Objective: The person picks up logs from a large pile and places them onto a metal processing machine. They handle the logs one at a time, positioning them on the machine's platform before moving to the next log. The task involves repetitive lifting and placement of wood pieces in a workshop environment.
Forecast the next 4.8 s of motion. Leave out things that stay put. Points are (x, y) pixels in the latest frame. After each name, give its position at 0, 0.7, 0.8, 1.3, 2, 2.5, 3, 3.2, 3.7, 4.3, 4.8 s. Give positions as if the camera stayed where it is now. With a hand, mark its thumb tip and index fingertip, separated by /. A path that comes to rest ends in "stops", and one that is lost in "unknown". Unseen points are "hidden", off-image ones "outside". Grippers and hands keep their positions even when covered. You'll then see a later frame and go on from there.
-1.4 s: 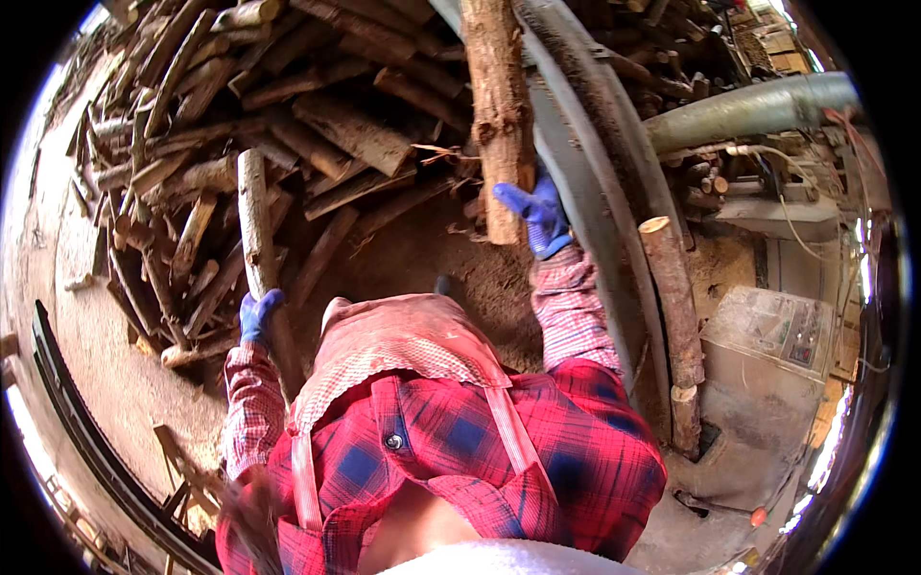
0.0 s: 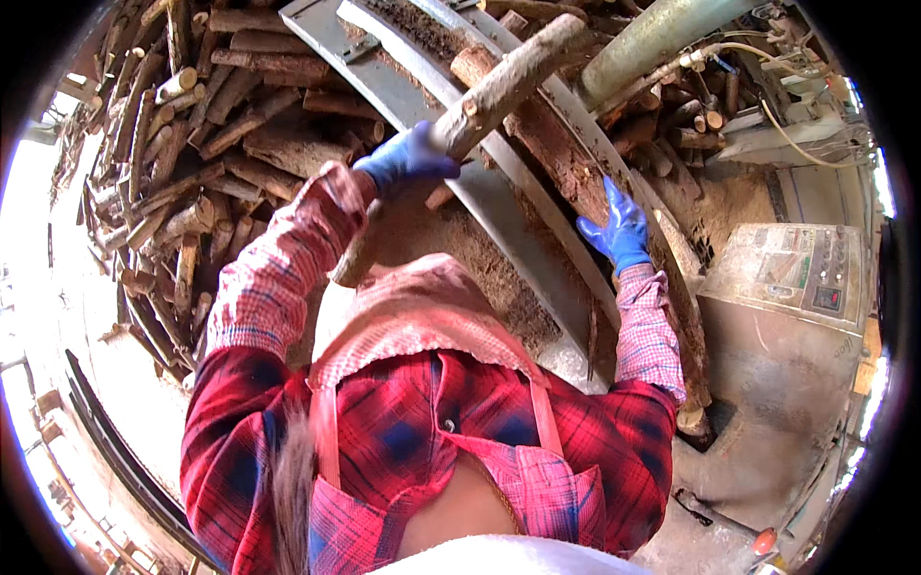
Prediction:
reddish-brown rough-barked log: (544, 141) (584, 207) (584, 207) (584, 207) hidden hidden hidden hidden hidden hidden hidden
long slim grey-brown log: (463, 126) (378, 122) (367, 113) outside (446, 84) (446, 84) (446, 84) (446, 84) (446, 84) (446, 84) hidden
pale grey-green barked log: hidden hidden hidden hidden hidden hidden hidden hidden (348, 219) (274, 287) (214, 247)
straight reddish-tan log: hidden hidden hidden hidden hidden hidden hidden hidden (378, 241) (306, 248) (328, 101)
left hand: (454, 166)/(441, 152) (357, 79)/(383, 82) (358, 91)/(373, 92) (411, 22)/(403, 7) (325, 383)/(330, 387) (301, 324)/(301, 329) (304, 250)/(296, 253) (307, 253)/(300, 253) (346, 227)/(357, 229) (275, 312)/(291, 313) (224, 291)/(237, 278)
right hand: (582, 222)/(609, 179) (387, 187)/(405, 144) (386, 196)/(397, 153) (477, 51)/(500, 5) (403, 154)/(412, 120) (367, 261)/(378, 252) (365, 224)/(373, 231) (371, 224)/(375, 232) (385, 222)/(377, 231) (325, 272)/(329, 275) (361, 121)/(385, 76)

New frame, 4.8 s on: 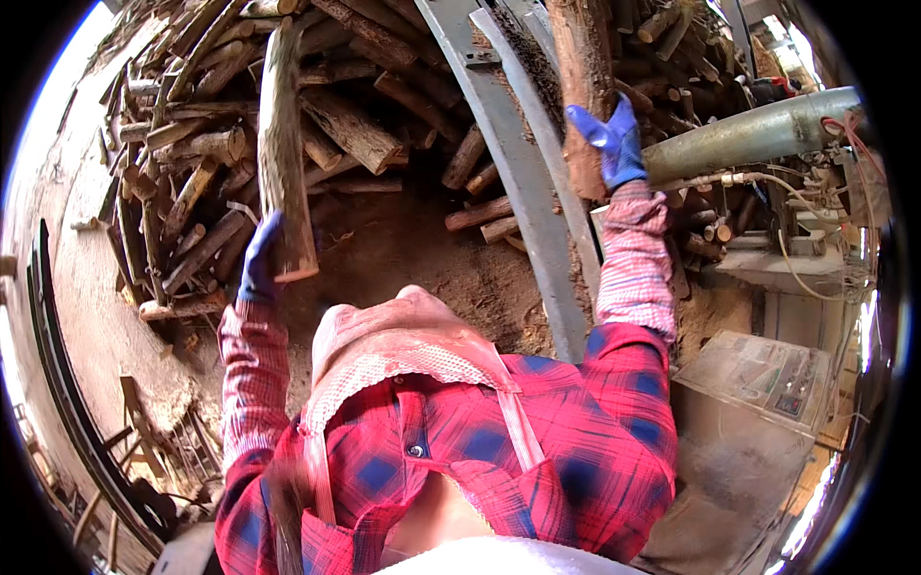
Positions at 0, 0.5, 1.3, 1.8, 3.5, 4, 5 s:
pale grey-green barked log: (283, 155) (363, 96) (508, 175) (468, 122) hidden hidden hidden
straight reddish-tan log: (583, 79) (549, 135) (594, 240) (594, 240) hidden hidden hidden
thick brown log with pale cut end: (309, 254) (309, 254) (309, 254) (309, 254) (309, 254) (282, 267) (281, 209)
left hand: (271, 218)/(290, 210) (349, 116)/(361, 67) (463, 241)/(470, 229) (453, 128)/(449, 104) (256, 298)/(252, 302) (256, 295)/(261, 300) (250, 200)/(263, 195)
right hand: (568, 113)/(592, 89) (552, 194)/(591, 165) (490, 195)/(492, 177) (461, 189)/(489, 144) (376, 263)/(383, 257) (313, 236)/(316, 245) (279, 206)/(282, 197)

